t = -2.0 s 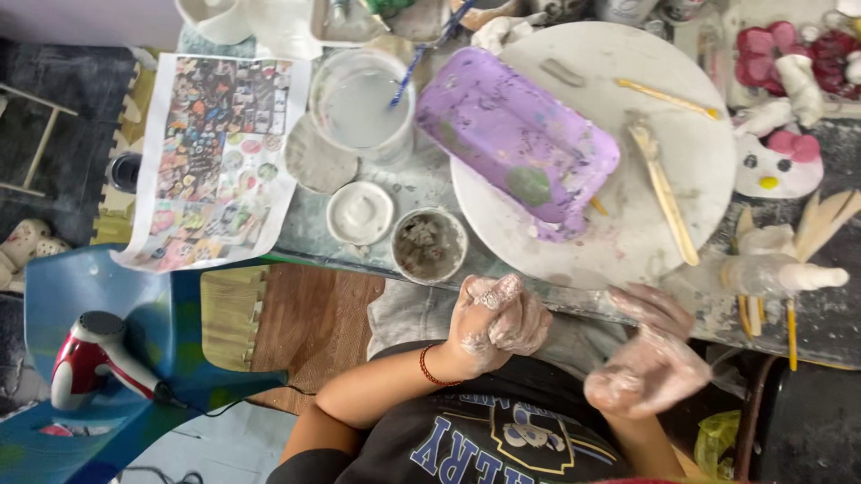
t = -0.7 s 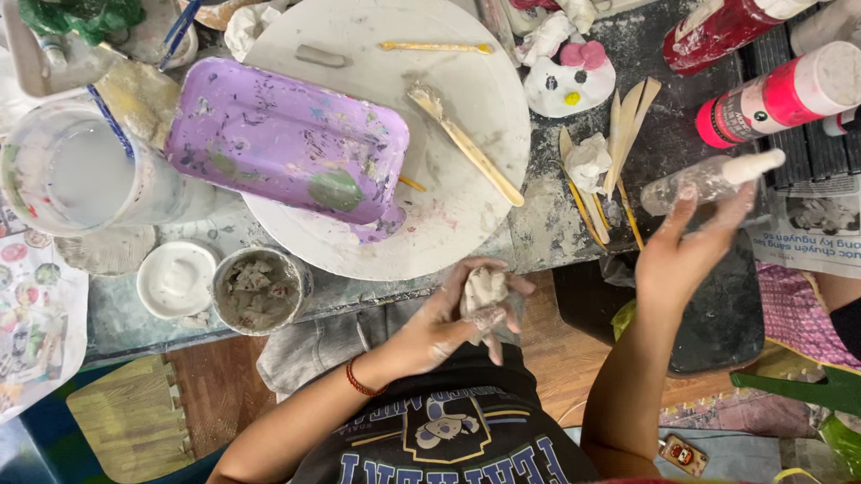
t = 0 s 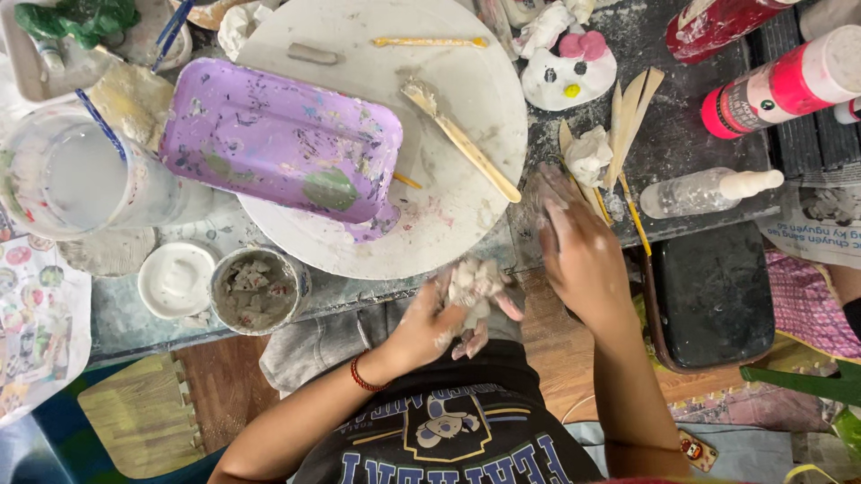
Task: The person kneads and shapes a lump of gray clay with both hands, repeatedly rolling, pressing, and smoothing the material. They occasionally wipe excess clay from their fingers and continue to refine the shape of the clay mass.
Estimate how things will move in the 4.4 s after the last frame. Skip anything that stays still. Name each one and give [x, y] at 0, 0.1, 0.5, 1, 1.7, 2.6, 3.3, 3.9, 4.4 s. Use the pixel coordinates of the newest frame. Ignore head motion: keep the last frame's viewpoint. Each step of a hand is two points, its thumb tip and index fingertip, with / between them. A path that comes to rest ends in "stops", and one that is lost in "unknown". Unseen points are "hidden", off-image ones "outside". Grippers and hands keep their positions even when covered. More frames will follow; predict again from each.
lump of gray clay: [474, 286] [471, 286] [464, 279] [462, 275] [428, 326] [129, 390] [229, 346] [290, 325] [282, 375]
left hand: [475, 297]/[494, 282] [471, 292]/[489, 279] [465, 274]/[492, 274] [463, 271]/[486, 266] [427, 322]/[459, 319] [72, 399]/[153, 308] [172, 374]/[229, 291] [269, 348]/[303, 281] [267, 440]/[285, 319]
right hand: [547, 224]/[543, 183] [543, 227]/[534, 177] [541, 252]/[525, 210] [487, 271]/[518, 205] [622, 227]/[562, 196] [210, 422]/[149, 386] [289, 389]/[274, 375] [333, 361]/[317, 352] [323, 410]/[290, 375]

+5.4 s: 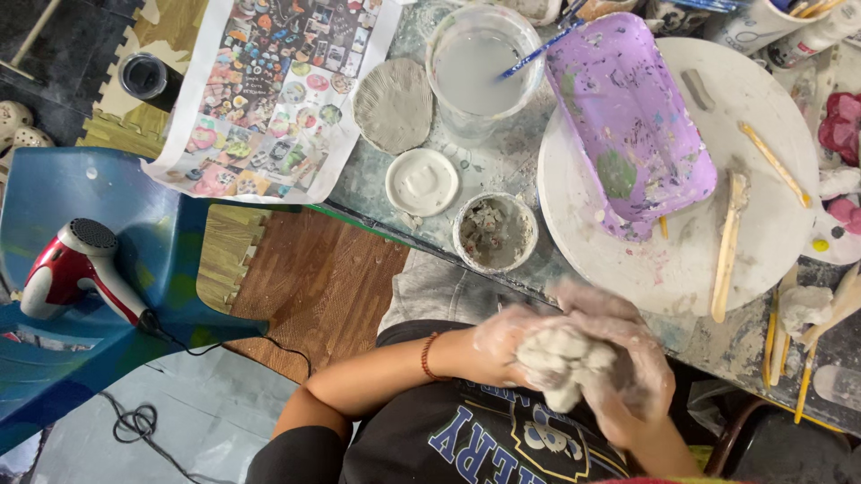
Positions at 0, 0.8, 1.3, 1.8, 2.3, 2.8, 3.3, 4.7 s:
lump of gray clay: [565, 363] [792, 374] outside [849, 310] outside [818, 112] [710, 141] [710, 141]
small cup of clay scraps: [494, 233] [494, 233] [494, 233] [494, 233] [494, 233] [495, 234] [583, 360] [656, 392]
left hand: [552, 400]/[588, 329] [613, 370]/[622, 296] [600, 387]/[619, 352] [560, 327]/[567, 304] [528, 305]/[497, 246] [522, 274]/[484, 198] [565, 419]/[621, 319] [676, 366]/[711, 303]
right hand: [570, 368]/[581, 335] outside/[808, 385] outside outside outside [834, 103]/outside outside [683, 413]/[673, 392]

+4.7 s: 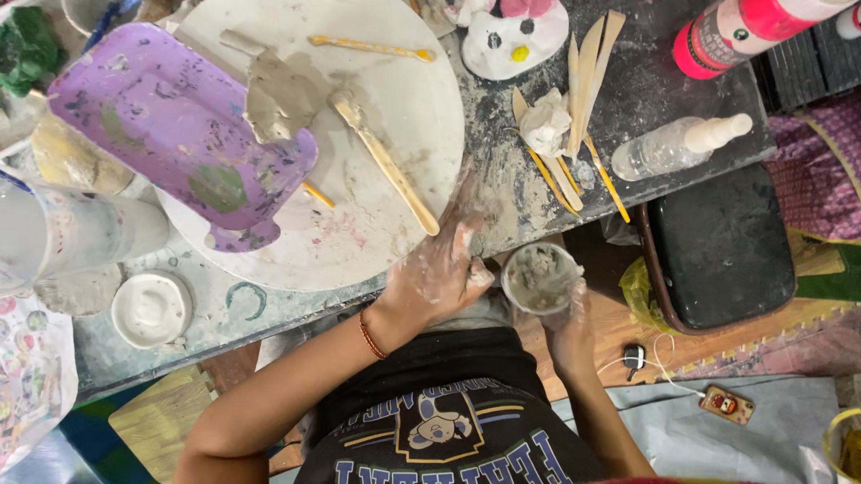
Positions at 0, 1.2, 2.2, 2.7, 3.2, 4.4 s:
small cup of clay scraps: [541, 277] [527, 268] [526, 270] [519, 267] [518, 265] [534, 264]
left hand: [491, 274]/[475, 198] [494, 316]/[509, 255] [482, 328]/[526, 251] [471, 295]/[466, 240] [493, 313]/[472, 279] [508, 290]/[532, 266]
right hand: [560, 286]/[555, 266] [553, 268]/[526, 251] [554, 270]/[527, 251] [551, 266]/[527, 245] [552, 272]/[528, 252] [552, 276]/[530, 256]

